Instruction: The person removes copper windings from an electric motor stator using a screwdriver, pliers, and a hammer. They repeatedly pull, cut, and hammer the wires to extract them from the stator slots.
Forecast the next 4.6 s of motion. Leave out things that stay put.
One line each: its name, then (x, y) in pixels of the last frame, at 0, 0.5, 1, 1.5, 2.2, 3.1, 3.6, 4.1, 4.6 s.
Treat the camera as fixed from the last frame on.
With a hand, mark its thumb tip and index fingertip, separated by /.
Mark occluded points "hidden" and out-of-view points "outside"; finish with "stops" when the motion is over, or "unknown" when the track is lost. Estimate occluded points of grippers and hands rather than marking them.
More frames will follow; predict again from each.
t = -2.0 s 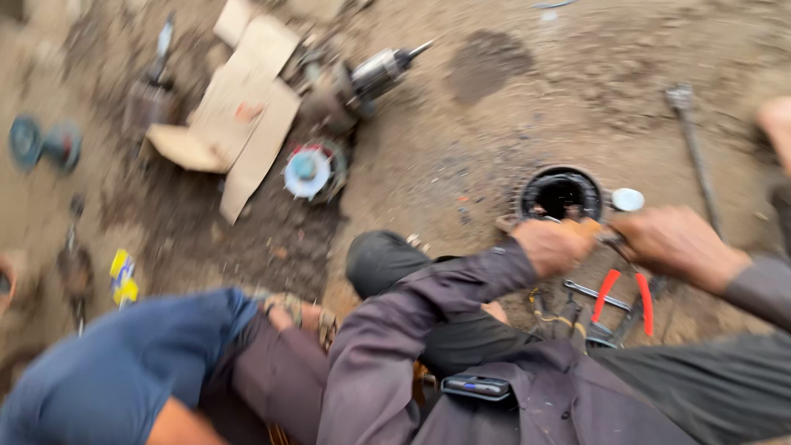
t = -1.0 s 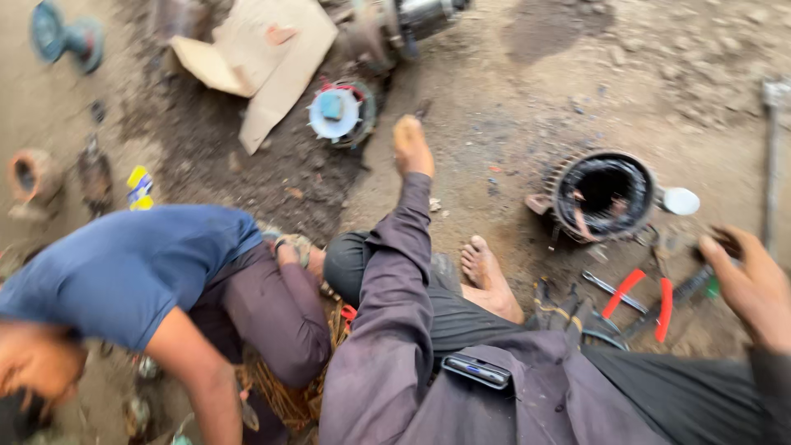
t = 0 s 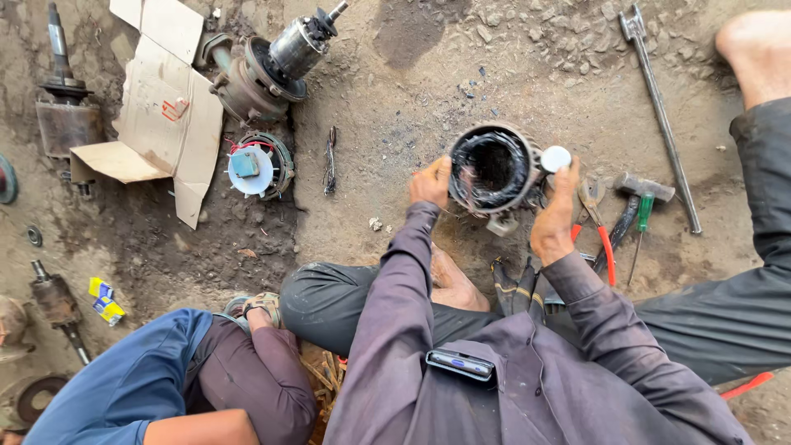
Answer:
finned motor stator with capacitor: (497, 171) (483, 162) (468, 149) (494, 172) (512, 181) (507, 185) (497, 191) (481, 168) (472, 153)
left hand: (449, 151)/(447, 150) (433, 142)/(434, 147) (417, 140)/(422, 151) (429, 161)/(436, 175) (449, 171)/(451, 182) (450, 151)/(446, 146) (449, 146)/(445, 135) (427, 116)/(424, 107) (392, 91)/(390, 84)
right hand: (567, 170)/(576, 154) (546, 156)/(557, 142) (494, 162)/(518, 143) (511, 215)/(538, 189) (531, 228)/(554, 200) (550, 208)/(548, 197) (528, 224)/(523, 210) (502, 208)/(511, 193) (482, 189)/(490, 167)

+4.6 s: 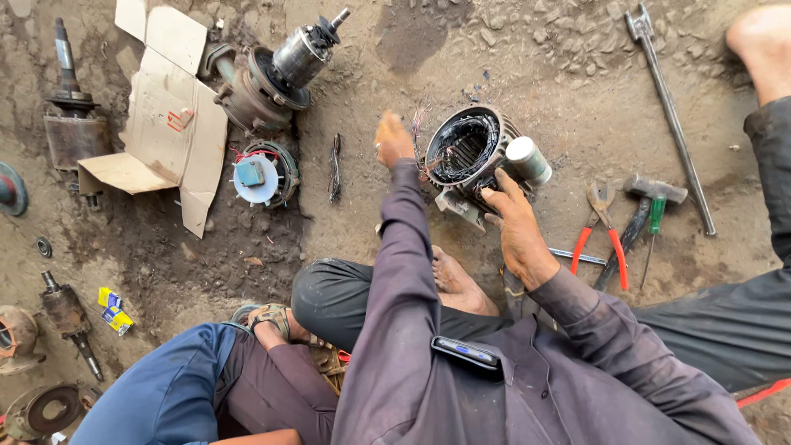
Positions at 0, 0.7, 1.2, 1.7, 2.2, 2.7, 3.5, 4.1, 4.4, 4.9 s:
finned motor stator with capacitor: (480, 157) (469, 138) (458, 128) (454, 118) (429, 111) (424, 112) (428, 111) (430, 113) (437, 115) (456, 110)
long forked steel rod: (674, 121) (674, 121) (674, 121) (678, 133) (679, 125) (562, 209) (534, 114) (523, 154) (529, 177) (562, 157)
left hand: (397, 96)/(395, 89) (468, 131)/(428, 100) (475, 163)/(430, 105) (463, 141)/(420, 81) (422, 114)/(383, 66) (416, 117)/(379, 70) (419, 122)/(380, 75) (416, 122)/(380, 74) (439, 128)/(386, 84) (495, 114)/(429, 69)
right hand: (490, 193)/(497, 170) (535, 208)/(531, 183) (608, 231)/(639, 217) (697, 202)/(720, 197) (683, 183)/(702, 192) (642, 275)/(645, 266) (565, 127)/(576, 135) (546, 180)/(562, 185) (554, 203)/(565, 202) (590, 167)/(593, 161)

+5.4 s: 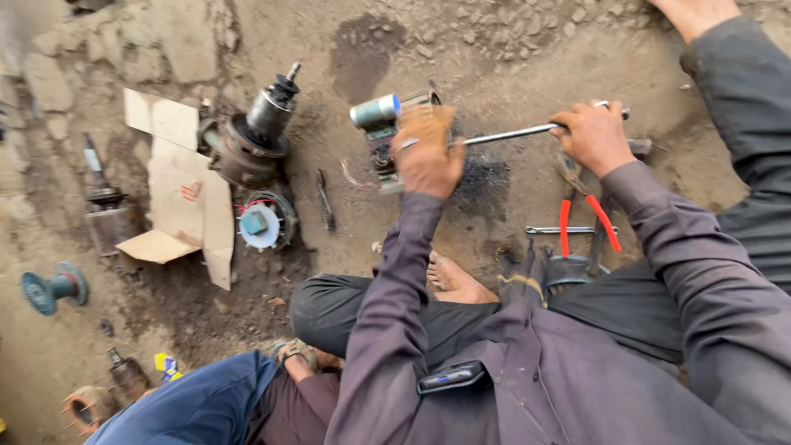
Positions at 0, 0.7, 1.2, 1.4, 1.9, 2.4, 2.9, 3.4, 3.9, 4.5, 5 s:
long forked steel rod: (519, 132) (520, 114) stops
hammer: (633, 151) (633, 151) (633, 151) (633, 151) (617, 167) (615, 163) (765, 88) outside (709, 107) (654, 128) (786, 116)
green-handled screwdriver: (628, 184) (626, 183) (652, 169) (681, 190) (670, 215) stops
left hand: (465, 144)/(434, 107) (476, 134)/(466, 131) (476, 127)/(466, 126) (479, 125)/(469, 124) (474, 126)/(465, 125) (476, 124)/(465, 125) (482, 128)/(469, 125) (478, 126)/(469, 125) (462, 128)/(466, 127) (461, 125)/(463, 125) (468, 129)/(465, 126)
right hand: (548, 128)/(550, 120) (601, 181)/(626, 185) (627, 169)/(638, 175) (633, 167)/(661, 172) (585, 163)/(588, 166) (583, 176)/(594, 181) (706, 135)/(727, 105) outside (672, 165)/(691, 146) (629, 184)/(641, 155) (727, 147)/(744, 134)

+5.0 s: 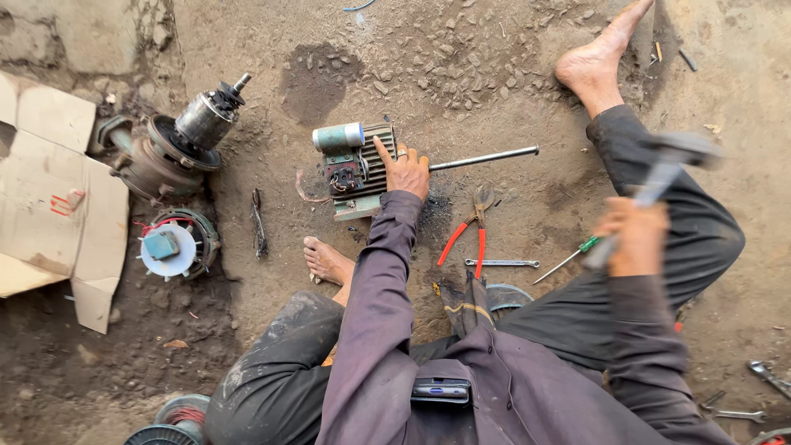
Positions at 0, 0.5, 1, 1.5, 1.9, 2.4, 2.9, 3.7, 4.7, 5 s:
finned motor stator with capacitor: (358, 167) (358, 168) (357, 167) (347, 168) (354, 168) (359, 169) (355, 166) (338, 167) (358, 160) (373, 161)
long forked steel rod: (467, 162) (467, 162) (467, 162) (467, 162) (467, 162) (467, 162) (467, 162) (467, 162) (353, 173) (382, 164)
hammer: (661, 179) (695, 175) (576, 183) (516, 194) (588, 198) (589, 187) (489, 204) (454, 191) (262, 171) (262, 171)
left hand: (421, 166)/(418, 163) (416, 162)/(411, 158) (411, 159)/(406, 149) (410, 158)/(398, 145) (414, 158)/(406, 139) (416, 163)/(408, 163) (414, 164)/(405, 146) (408, 173)/(412, 152) (281, 175)/(295, 191) (313, 167)/(331, 189)
right hand: (623, 199)/(632, 191) (662, 211)/(680, 192) (578, 226)/(586, 222) (545, 226)/(548, 211) (594, 208)/(587, 206) (599, 214)/(610, 195) (534, 237)/(542, 230) (515, 212)/(519, 199) (419, 158)/(423, 141) (424, 170)/(425, 164)

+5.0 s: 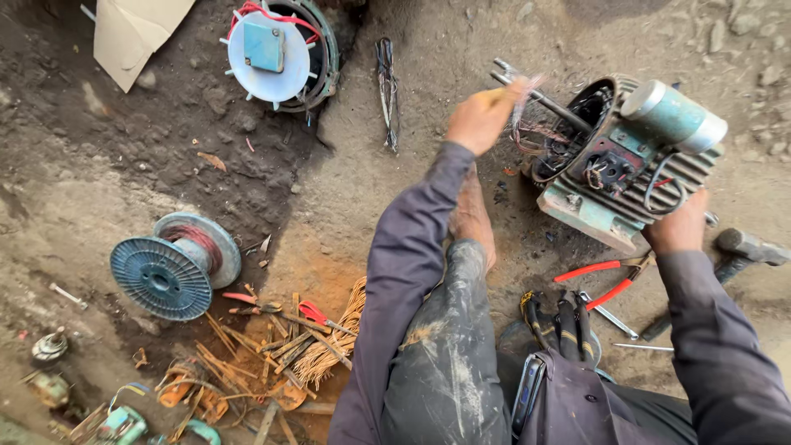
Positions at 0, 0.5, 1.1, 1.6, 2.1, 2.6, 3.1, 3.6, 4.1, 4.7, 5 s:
long forked steel rod: (571, 117) (693, 215) (701, 231) (705, 224) (713, 216) (710, 214) (714, 200) (722, 191) (722, 190) (721, 188) (718, 196)
left hand: (527, 87)/(510, 121) (486, 178)/(466, 178) (510, 166)/(524, 141) (515, 154)/(517, 146) (527, 161)/(516, 158) (513, 207)/(495, 189) (532, 165)/(531, 141) (516, 142)/(544, 123) (531, 131)/(524, 114) (531, 115)/(514, 123) (535, 172)/(521, 156)
right hand: (638, 187)/(646, 181) (674, 205)/(689, 210) (711, 253)/(728, 255) (715, 242)/(734, 248) (731, 232)/(743, 235) (737, 231)/(743, 238) (741, 204)/(748, 216) (744, 198)/(745, 214) (733, 184)/(744, 202) (737, 188)/(747, 198) (738, 200)/(755, 211)

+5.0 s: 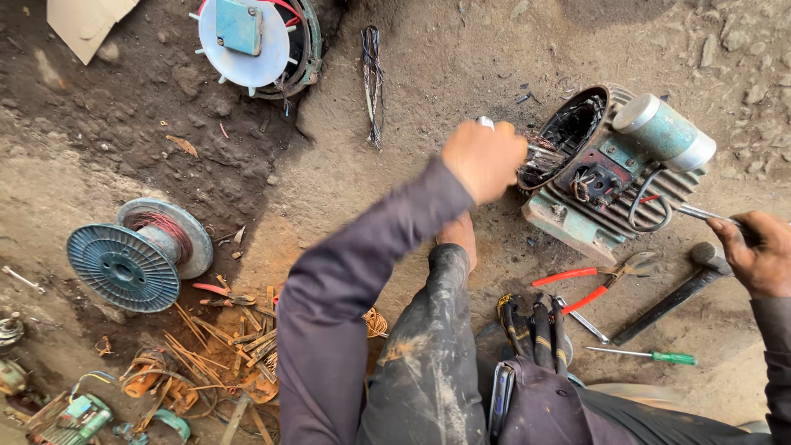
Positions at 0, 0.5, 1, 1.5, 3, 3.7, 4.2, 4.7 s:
long forked steel rod: (692, 211) (659, 232) (674, 213) (666, 217) (691, 198) (677, 206) (679, 208) (669, 212)
left hand: (516, 177)/(503, 161) (495, 201)/(496, 194) (498, 123)/(508, 119) (491, 157)/(480, 155) (518, 128)/(519, 118) (529, 178)/(533, 170) (532, 181)/(530, 178) (507, 179)/(503, 164)
right hand: (709, 214)/(725, 226) (672, 236)/(678, 248) (678, 204)/(698, 231) (683, 219)/(697, 237) (711, 189)/(720, 212) (703, 207)/(714, 228) (705, 207)/(716, 229) (686, 210)/(693, 223)

